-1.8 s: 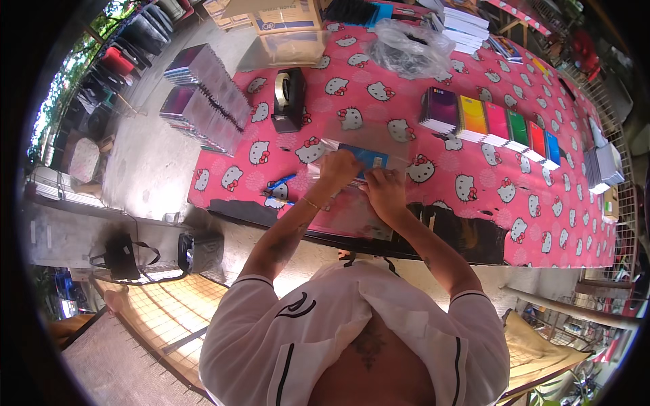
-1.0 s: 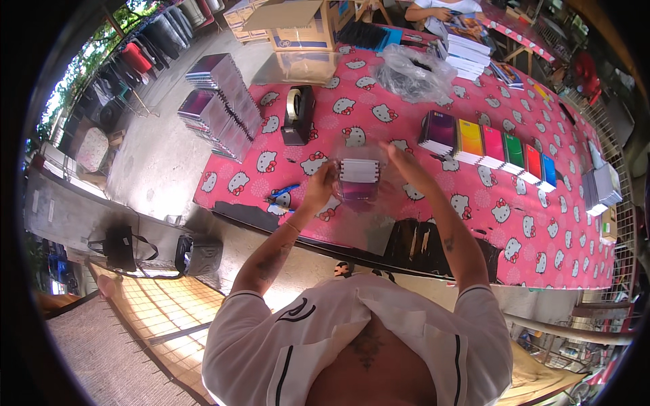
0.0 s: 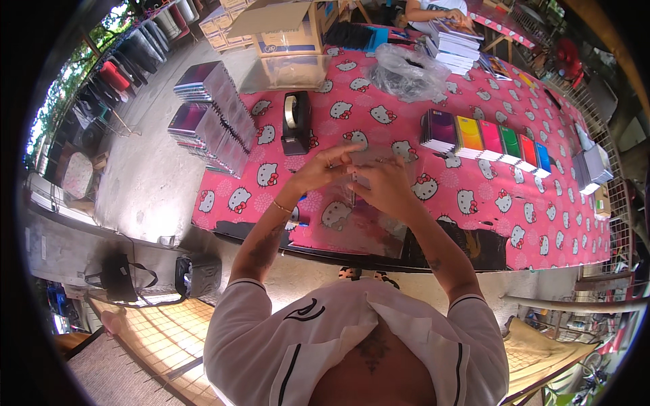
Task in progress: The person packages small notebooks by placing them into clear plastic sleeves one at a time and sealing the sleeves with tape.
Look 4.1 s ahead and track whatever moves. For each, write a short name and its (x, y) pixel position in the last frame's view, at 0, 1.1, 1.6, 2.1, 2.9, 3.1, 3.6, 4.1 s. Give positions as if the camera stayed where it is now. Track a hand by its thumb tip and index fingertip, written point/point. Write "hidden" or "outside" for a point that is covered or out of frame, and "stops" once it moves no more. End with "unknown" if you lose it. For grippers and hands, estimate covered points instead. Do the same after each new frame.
plastic-wrapped bundle of small notebooks: (368, 185) (370, 188) (368, 194) (360, 186) (370, 190) (362, 188) (373, 202) (379, 196)
left hand: (352, 173)/(359, 165) (363, 190)/(368, 170) (364, 176)/(365, 166) (281, 134)/(274, 131) (365, 169)/(359, 161) (357, 171)/(347, 165) (379, 192)/(370, 168) (356, 177)/(356, 164)
right hand: (354, 189)/(355, 173) (376, 191)/(374, 174) (372, 181)/(373, 172) (366, 174)/(368, 160) (374, 173)/(378, 159) (367, 175)/(371, 159) (359, 219)/(344, 222) (389, 181)/(388, 169)

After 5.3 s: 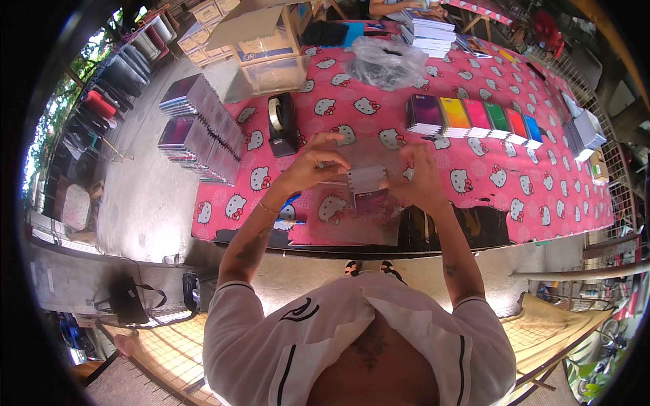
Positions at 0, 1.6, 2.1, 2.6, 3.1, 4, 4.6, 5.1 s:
plastic-wrapped bundle of small notebooks: (369, 188) (370, 194) (372, 185) (363, 187) (358, 188) (175, 121) stops
blue spiral notebook: (532, 129) (532, 129) (532, 129) (532, 129) (532, 129) (532, 129) (532, 129) (543, 159)
red spiral notebook: (516, 124) (516, 124) (516, 124) (516, 124) (516, 124) (516, 124) (516, 124) (537, 130)
left hand: (342, 173)/(347, 168) (360, 181)/(361, 171) (302, 138)/(292, 134) (263, 150)/(260, 149) (356, 165)/(355, 164) (170, 129)/(159, 141) (488, 168)/(491, 148) (531, 139)/(532, 130)
right hand: (380, 184)/(391, 160) (372, 186)/(371, 170) (369, 175)/(373, 158) (367, 176)/(371, 163) (364, 176)/(369, 156) (366, 211)/(375, 182) (522, 152)/(527, 138) (532, 183)/(531, 178)

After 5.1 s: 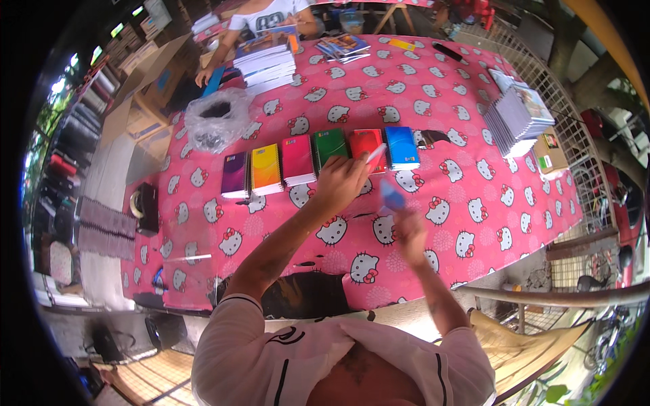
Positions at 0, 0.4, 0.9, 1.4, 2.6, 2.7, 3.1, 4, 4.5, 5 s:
stack of small spiral notebooks with blue cover: hidden hidden hidden hidden (349, 242) (351, 241) (305, 251) (292, 285) (279, 276) (276, 277)
blue spiral notebook: (392, 196) (366, 242) (366, 242) (366, 242) (363, 247) (371, 232) (316, 252) hidden hidden hidden
red spiral notebook: (374, 154) (341, 246) hidden hidden hidden hidden hidden hidden hidden hidden
green spiral notebook: (329, 147) (329, 147) (352, 240) (361, 235) hidden hidden hidden hidden hidden hidden
yellow spiral notebook: (265, 166) (265, 166) (329, 258) (339, 247) hidden hidden hidden hidden hidden hidden
pink spiral notebook: (297, 157) (297, 157) (297, 157) (350, 205) (328, 273) (327, 277) (327, 277) (327, 277) hidden hidden
green spiral notebook: hidden hidden (327, 152) (327, 152) (344, 238) (345, 238) (302, 247) hidden hidden hidden
purple spiral notebook: (235, 173) (235, 173) (235, 173) (235, 173) (235, 173) (235, 173) (217, 170) (292, 270) hidden hidden
left hand: (364, 171)/(364, 157) (323, 199)/(318, 186) (336, 227)/(324, 223) (291, 180)/(289, 164) (332, 271)/(333, 257) (305, 245)/(297, 228) (219, 183)/(211, 179) (275, 291)/(273, 280) (280, 295)/(262, 254) (284, 293)/(267, 260)
right hand: (393, 224)/(389, 218) (350, 170)/(342, 154) (358, 237)/(354, 226) (373, 209)/(367, 200) (373, 231)/(379, 221) (360, 237)/(377, 220) (309, 250)/(328, 221) (286, 268)/(288, 265) (274, 295)/(296, 252) (269, 297)/(282, 262)

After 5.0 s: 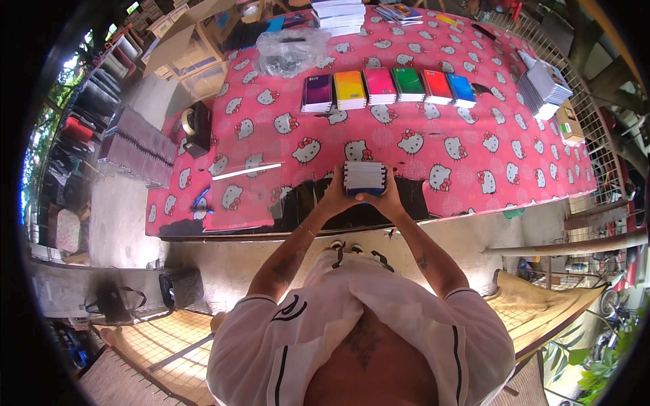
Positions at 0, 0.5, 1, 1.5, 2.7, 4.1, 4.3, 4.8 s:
stack of small spiral notebooks with blue cover: (365, 178) (367, 179) (367, 181) (361, 182) (252, 175) (248, 165) stops
clear plastic sleeve: hidden (249, 195) (249, 195) (249, 195) (249, 195) (233, 196) (226, 193) (229, 167)
left hand: (368, 197)/(354, 163) (368, 195)/(359, 154) (344, 176)/(346, 164) (320, 173)/(319, 169) (244, 166)/(246, 177) (238, 211)/(237, 206) (224, 187)/(224, 183) (225, 159)/(227, 158)
right hand: (357, 196)/(375, 160) (356, 194)/(374, 162) (356, 196)/(374, 166) (354, 196)/(372, 166) (268, 172)/(277, 180) (268, 202)/(268, 194) (269, 190)/(270, 184) (242, 193)/(238, 174)

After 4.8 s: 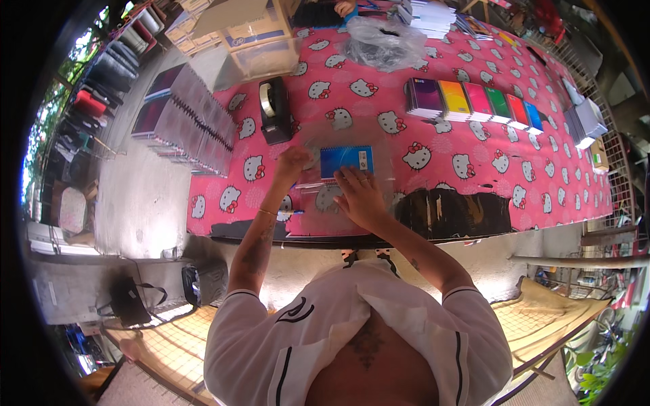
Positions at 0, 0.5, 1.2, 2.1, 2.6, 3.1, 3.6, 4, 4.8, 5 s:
clear plastic sleeve: (343, 168) (346, 155) (351, 162) (340, 165) (333, 168) (346, 162) (356, 160) (356, 164) (343, 159) (342, 163)
left hand: (309, 153)/(308, 152) (340, 129)/(340, 124) (340, 163)/(341, 161) (305, 164)/(298, 147) (266, 140)/(264, 140) (344, 168)/(333, 173) (351, 177)/(347, 168) (309, 156)/(309, 151) (297, 149)/(299, 143) (326, 158)/(329, 150)
right hand: (340, 197)/(339, 175) (342, 198)/(339, 176) (337, 199)/(335, 176) (362, 185)/(357, 170) (359, 185)/(355, 172) (358, 186)/(354, 172) (350, 129)/(347, 137) (369, 127)/(361, 122) (337, 174)/(334, 158) (334, 175)/(334, 154)

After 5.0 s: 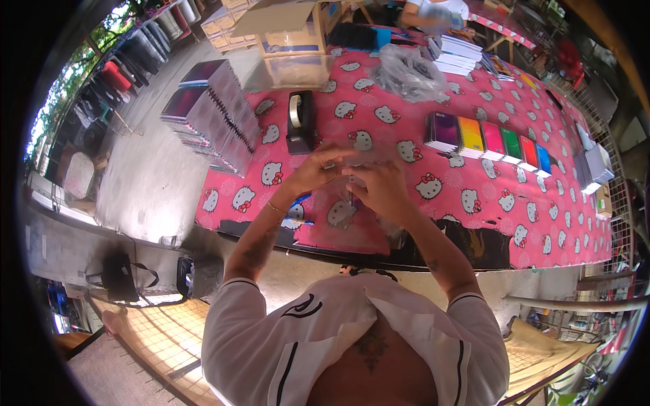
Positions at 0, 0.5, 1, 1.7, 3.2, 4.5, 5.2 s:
stack of small spiral notebooks with blue cover: (364, 185) (369, 193) (369, 188) (368, 183) (370, 188) (380, 189) (369, 189)
clear plastic sleeve: (364, 181) (369, 187) (369, 183) (368, 179) (371, 182) (380, 180) (368, 183)
left hand: (346, 175)/(351, 169) (370, 174)/(376, 152) (360, 186)/(362, 164) (345, 152)/(334, 139) (362, 169)/(355, 160) (362, 177)/(360, 168) (287, 149)/(284, 147)
right hand: (351, 192)/(355, 173) (374, 209)/(369, 184) (373, 184)/(369, 164) (374, 174)/(377, 159) (372, 174)/(375, 159) (388, 182)/(388, 168) (354, 194)/(355, 182)

